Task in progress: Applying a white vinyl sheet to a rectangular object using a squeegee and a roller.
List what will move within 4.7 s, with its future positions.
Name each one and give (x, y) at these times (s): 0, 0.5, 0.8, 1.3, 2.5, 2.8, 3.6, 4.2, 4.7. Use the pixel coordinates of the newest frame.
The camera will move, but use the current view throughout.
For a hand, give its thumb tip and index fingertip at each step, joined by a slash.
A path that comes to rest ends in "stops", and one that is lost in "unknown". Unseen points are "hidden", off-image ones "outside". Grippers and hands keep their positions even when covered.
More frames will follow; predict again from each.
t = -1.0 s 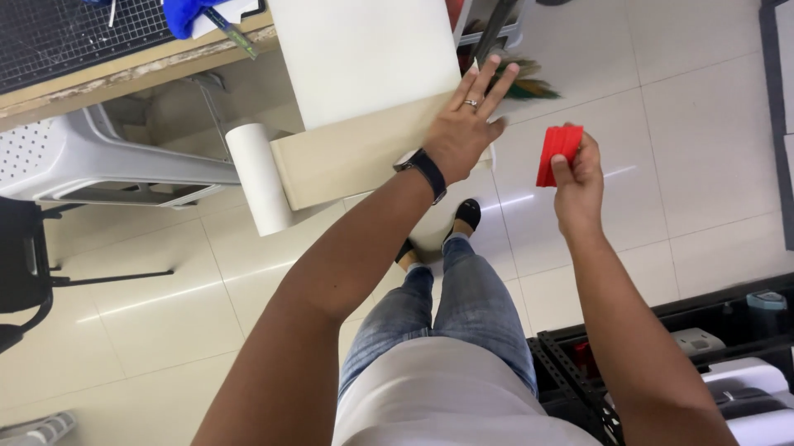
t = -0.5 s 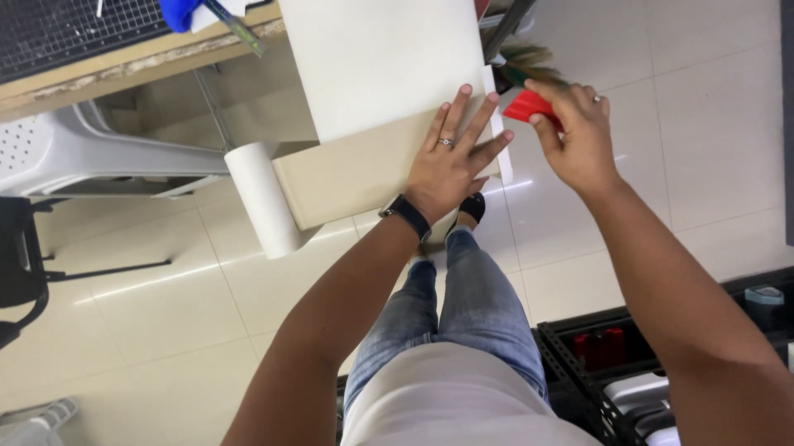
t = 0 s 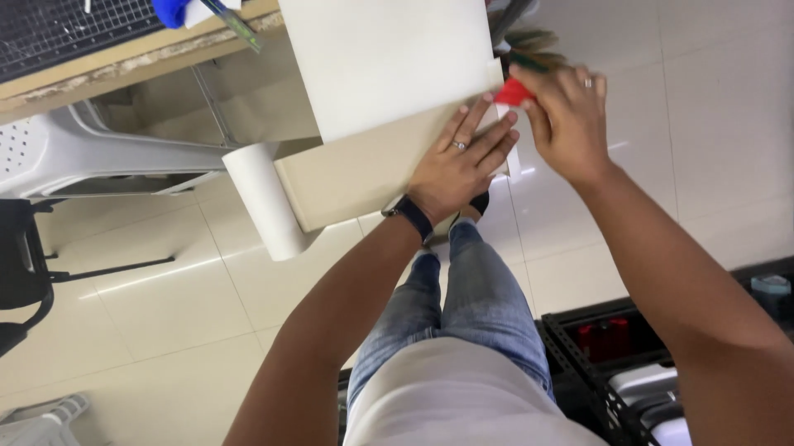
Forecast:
red squeegee: (515, 93) (508, 82) (508, 96) (510, 158) (516, 93) (510, 112) (515, 123) (517, 154) (506, 131)
left hand: (500, 163)/(519, 132) (488, 174)/(510, 142) (485, 188)/(486, 146) (479, 182)/(483, 141) stops
right hand: (527, 97)/(516, 72) (527, 90)/(512, 64) (524, 105)/(513, 81) (525, 174)/(511, 153) (527, 109)/(521, 79) (524, 129)/(508, 103) (527, 140)/(518, 120) (537, 169)/(524, 152) (530, 133)/(507, 120)

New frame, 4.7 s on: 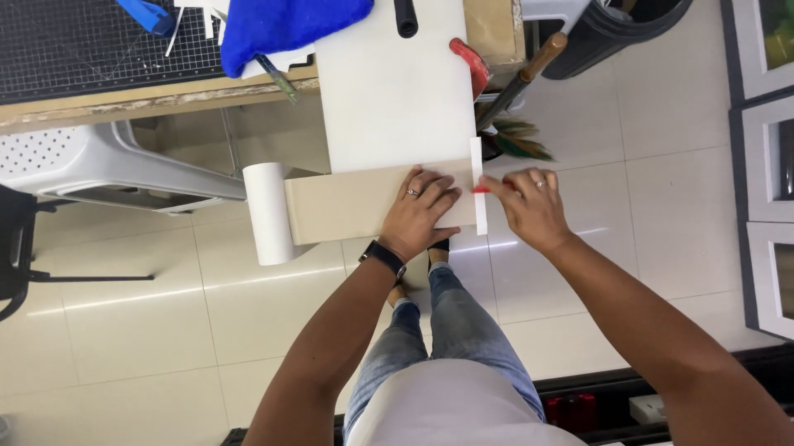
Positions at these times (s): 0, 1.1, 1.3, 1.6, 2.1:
red squeegee: (481, 188) (405, 115) (413, 115) stops
small paint roller with black handle: (406, 16) (406, 16) (406, 16) outside outside
left hand: (457, 230)/(459, 193) (428, 230)/(433, 161) (443, 232)/(459, 164) (467, 224)/(464, 150) outside
right hand: (499, 190)/(481, 178) (416, 99)/(401, 76) outside outside outside

